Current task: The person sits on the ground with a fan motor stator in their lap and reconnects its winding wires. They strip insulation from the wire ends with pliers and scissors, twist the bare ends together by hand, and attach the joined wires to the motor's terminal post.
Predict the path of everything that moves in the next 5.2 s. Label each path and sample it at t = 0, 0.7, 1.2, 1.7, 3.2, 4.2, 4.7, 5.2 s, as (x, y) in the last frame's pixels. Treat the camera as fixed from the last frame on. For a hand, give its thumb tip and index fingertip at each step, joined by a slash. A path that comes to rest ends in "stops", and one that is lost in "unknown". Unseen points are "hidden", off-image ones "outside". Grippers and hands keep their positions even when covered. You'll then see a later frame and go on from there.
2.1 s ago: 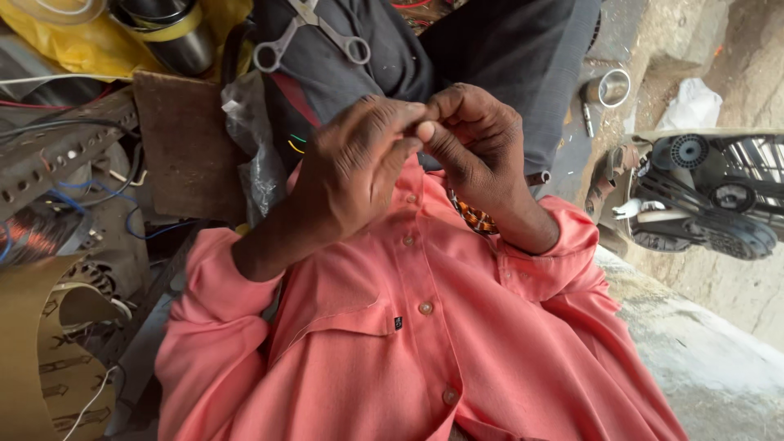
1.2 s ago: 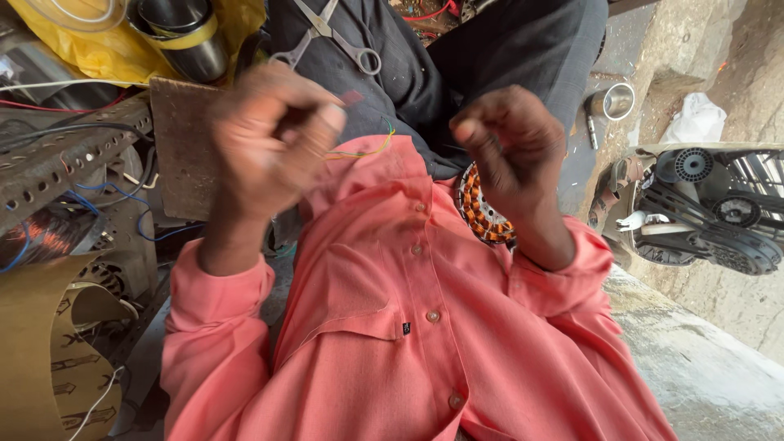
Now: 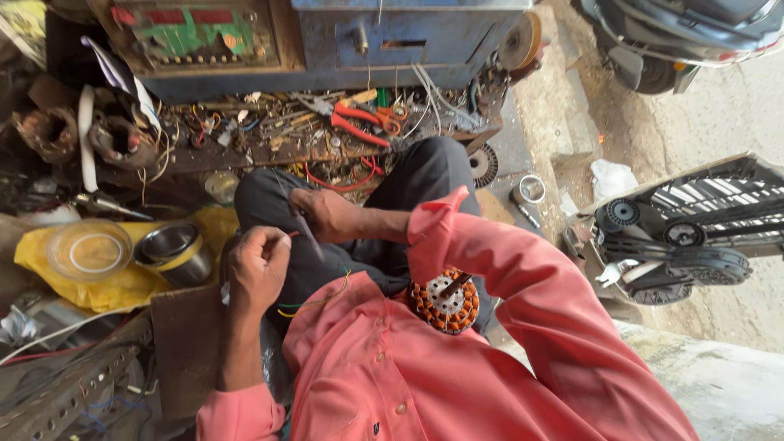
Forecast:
grey metal scissors: (301, 223) (336, 197) (330, 205) (348, 207) (346, 145) (322, 134) stops
thin red wire: (292, 235) (298, 220) (319, 217) (313, 212) (311, 254) (289, 259) (337, 236) (382, 250)
left hand: (285, 239)/(282, 238) (295, 223)/(296, 222) (321, 221)/(322, 217) (310, 219)/(308, 214) (299, 218)/(298, 218) (286, 236)/(287, 231) (329, 243)/(331, 242) (299, 259)/(298, 244)
right hand: (295, 230)/(293, 212) (343, 238)/(322, 203) (340, 247)/(316, 194) (358, 253)/(337, 196) (365, 201)/(368, 154) (305, 221)/(272, 196) (359, 227)/(360, 222) (415, 241)/(413, 237)

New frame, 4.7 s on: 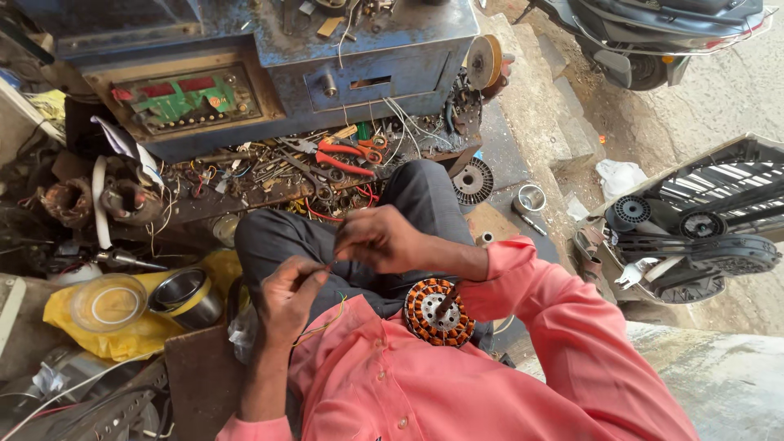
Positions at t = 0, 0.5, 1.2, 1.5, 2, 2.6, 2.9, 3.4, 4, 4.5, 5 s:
thin red wire: (327, 267) (366, 276) (379, 322) (383, 332) (382, 341) (381, 348) (382, 344) (383, 338) hidden hidden hidden
yellow and green wires: (318, 328) (318, 328) (318, 328) (336, 321) (301, 302) (336, 325) (333, 318) (329, 303) (356, 296) (364, 296) (365, 302)
left hand: (323, 275)/(325, 274) (290, 293)/(289, 279) (329, 312)/(327, 308) (336, 332)/(335, 331) (306, 313)/(304, 310) (334, 328)/(338, 327) (330, 323)/(330, 324) (323, 306)/(324, 300) (352, 287)/(350, 285) (358, 286)/(356, 283) (364, 285)/(364, 280)
right hand: (345, 257)/(345, 252) (396, 263)/(394, 261) (361, 296)/(366, 292) (354, 308)/(358, 299) (351, 314)/(355, 302) (347, 318)/(333, 291) (355, 314)/(353, 307) (353, 304)/(356, 299) (364, 295)/(364, 290) (372, 288)/(369, 281) (375, 288)/(375, 283)

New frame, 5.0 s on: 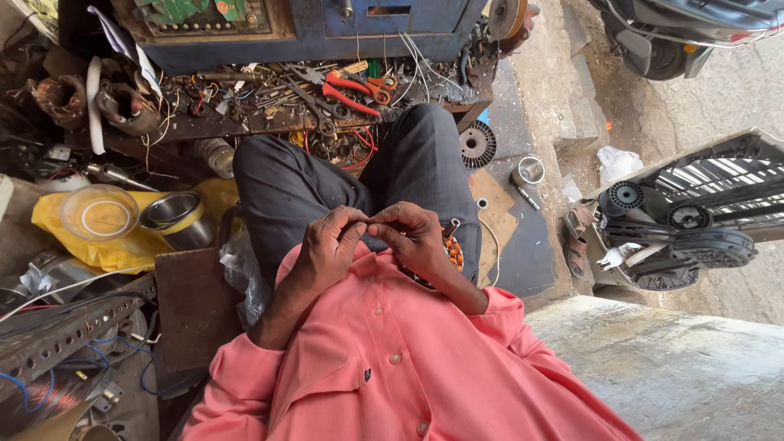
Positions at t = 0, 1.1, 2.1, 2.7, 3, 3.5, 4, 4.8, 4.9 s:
yellow and green wires: (366, 225) (362, 226) (362, 231) (367, 232) (366, 236) (368, 237) (372, 248) (369, 243) (372, 241)
left hand: (362, 222)/(363, 218) (360, 226)/(357, 223) (355, 230)/(354, 225) (361, 236)/(362, 231) (367, 238)/(366, 233) (361, 241)/(361, 243) (373, 250)/(372, 243) (366, 247)/(361, 250) (367, 245)/(369, 239)
right hand: (372, 228)/(373, 223) (372, 229)/(371, 223) (370, 238)/(373, 217) (375, 243)/(374, 229) (367, 249)/(365, 241) (379, 252)/(373, 236) (380, 246)/(381, 252) (376, 256)/(374, 244) (378, 253)/(377, 243)

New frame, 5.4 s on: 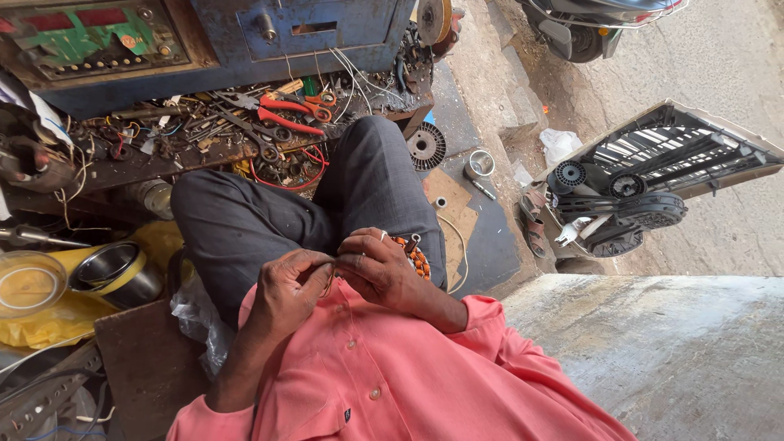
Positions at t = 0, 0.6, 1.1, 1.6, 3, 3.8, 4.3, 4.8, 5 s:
yellow and green wires: (333, 263) (295, 252) (264, 254) (336, 263) (262, 260) (247, 256) (336, 239) (316, 230) (322, 244)
left hand: (328, 267)/(330, 262) (324, 271)/(326, 262) (324, 272)/(325, 257) (324, 265)/(325, 262) (327, 274)/(328, 252) (327, 260)/(328, 240) (332, 247)/(332, 231) (269, 246)/(278, 237) (289, 254)/(285, 221)
right hand: (336, 275)/(336, 259) (334, 269)/(336, 260) (336, 259)/(335, 268) (349, 258)/(347, 260) (342, 265)/(342, 251) (335, 233)/(337, 240) (348, 244)/(344, 234) (400, 210)/(395, 208) (360, 243)/(347, 233)

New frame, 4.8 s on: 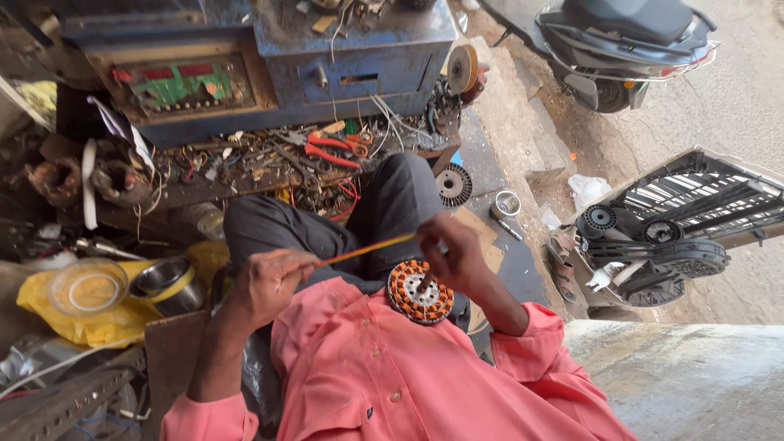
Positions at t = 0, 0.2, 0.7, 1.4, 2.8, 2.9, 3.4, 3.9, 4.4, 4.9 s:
thin red wire: hidden hidden hidden hidden hidden hidden hidden hidden (380, 254) (410, 245)
yellow and green wires: (349, 255) (353, 269) (371, 257) (372, 268) (367, 280) (371, 275) (308, 270) (390, 269) (381, 253) (410, 244)
left hand: (306, 268)/(315, 260) (324, 275)/(322, 245) (366, 263)/(369, 253) (368, 269)/(368, 268) (347, 296)/(354, 282) (369, 282)/(381, 280) (370, 286)/(370, 283) (375, 291)/(381, 263) (360, 261)/(358, 252) (391, 249)/(389, 245)
right hand: (427, 241)/(423, 238) (388, 271)/(377, 260) (384, 261)/(383, 257) (389, 275)/(381, 265) (390, 272)/(387, 269) (382, 276)/(376, 272) (387, 281)/(383, 271) (412, 266)/(409, 261) (458, 255)/(456, 240) (425, 280)/(416, 286)

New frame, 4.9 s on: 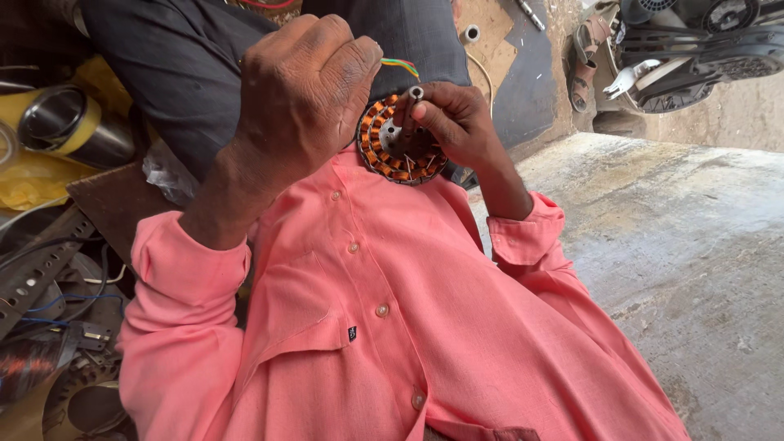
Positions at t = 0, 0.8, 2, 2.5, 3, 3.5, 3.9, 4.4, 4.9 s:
thin red wire: (394, 64) hidden hidden hidden hidden hidden (446, 81) (437, 83) (432, 67)
yellow and green wires: (394, 61) hidden (412, 72) hidden hidden hidden (433, 70) (440, 78) (434, 63)
copper-wound fan stator with shaft: (402, 137) (401, 141) (396, 152) stops
left hand: (362, 71)/(359, 64) (406, 49)/(400, 33) (399, 71)/(398, 59) (418, 80)/(412, 70) (419, 78)/(422, 75) (431, 88)/(434, 85) (433, 85)/(445, 67) (442, 69)/(443, 61) (432, 46)/(443, 31)
right hand: (417, 107)/(404, 114) (408, 84)/(401, 101) (413, 97)/(399, 105) (416, 98)/(408, 110) (414, 149)/(417, 131) (411, 157)/(414, 144) (419, 155)/(421, 143) (424, 163)/(421, 151) (428, 177)/(424, 164)

